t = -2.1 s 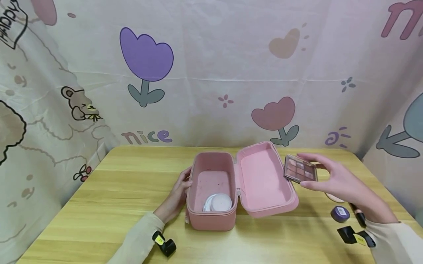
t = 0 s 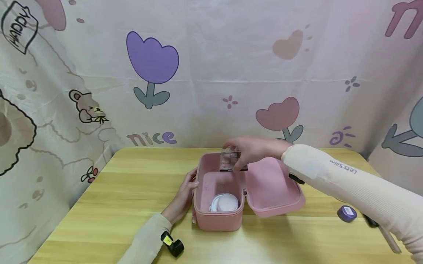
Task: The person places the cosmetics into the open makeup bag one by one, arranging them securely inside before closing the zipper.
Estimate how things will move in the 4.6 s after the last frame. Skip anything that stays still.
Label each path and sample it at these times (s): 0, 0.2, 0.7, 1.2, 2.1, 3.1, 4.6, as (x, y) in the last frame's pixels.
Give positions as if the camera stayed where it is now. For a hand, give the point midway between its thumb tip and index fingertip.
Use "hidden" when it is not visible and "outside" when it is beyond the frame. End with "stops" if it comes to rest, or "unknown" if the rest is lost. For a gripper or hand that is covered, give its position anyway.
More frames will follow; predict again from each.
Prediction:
eyeshadow palette: (232, 160) (231, 162) (223, 167) (224, 170) (224, 185) stops
right hand: (224, 160) (224, 163) (216, 169) (216, 173) (220, 172) (225, 165) (301, 145)

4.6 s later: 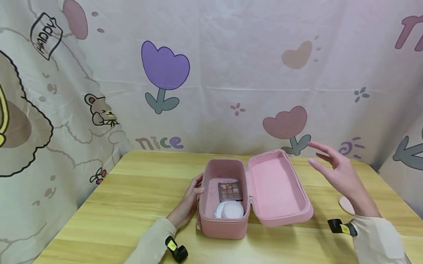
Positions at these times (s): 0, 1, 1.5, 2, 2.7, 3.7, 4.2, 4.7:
round beige powder puff: (348, 205) (348, 205) (348, 205) (348, 205) hidden (341, 187) (339, 184) (337, 180)
right hand: (308, 153) (345, 171) (342, 185) (338, 195) unknown

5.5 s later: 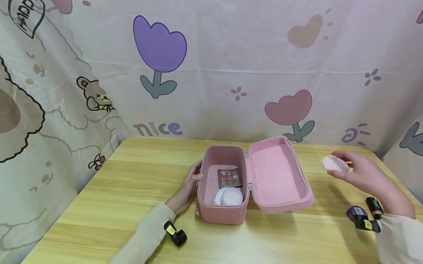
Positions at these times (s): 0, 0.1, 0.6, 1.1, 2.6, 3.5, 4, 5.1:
round beige powder puff: (336, 164) (335, 164) (314, 160) (306, 149) (251, 144) (232, 151) (230, 153) (233, 179)
right hand: (328, 165) (328, 164) (309, 160) (299, 150) (246, 146) (224, 152) (223, 156) (231, 148)

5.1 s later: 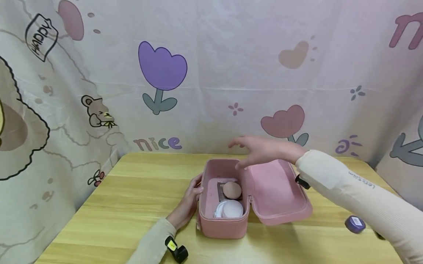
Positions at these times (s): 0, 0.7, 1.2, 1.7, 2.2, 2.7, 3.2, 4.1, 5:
small purple jar: (355, 224) (355, 224) (355, 224) (355, 224) (355, 224) (354, 224) (343, 211) (336, 203) (340, 199)
right hand: (229, 159) (258, 161) (284, 157) (334, 168) (345, 202) (349, 217) (334, 205) (332, 201) (335, 196)

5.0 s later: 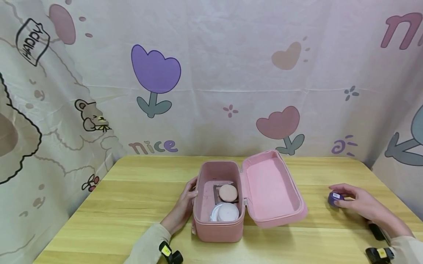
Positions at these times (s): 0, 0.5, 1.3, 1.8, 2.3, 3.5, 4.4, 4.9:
small purple jar: (336, 199) (338, 193) (335, 188) (322, 191) (312, 190) (298, 191) (262, 170) (256, 153)
right hand: (331, 197) (332, 191) (330, 186) (319, 190) (310, 188) (294, 192) (256, 170) (251, 153)

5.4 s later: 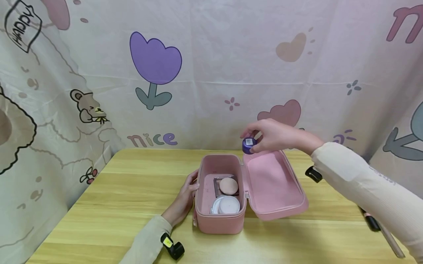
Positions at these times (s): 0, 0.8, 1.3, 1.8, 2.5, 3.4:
small purple jar: (250, 145) (230, 162) (231, 170) (227, 180) stops
right hand: (243, 145) (223, 164) (225, 172) (225, 170) (230, 142) (281, 159)

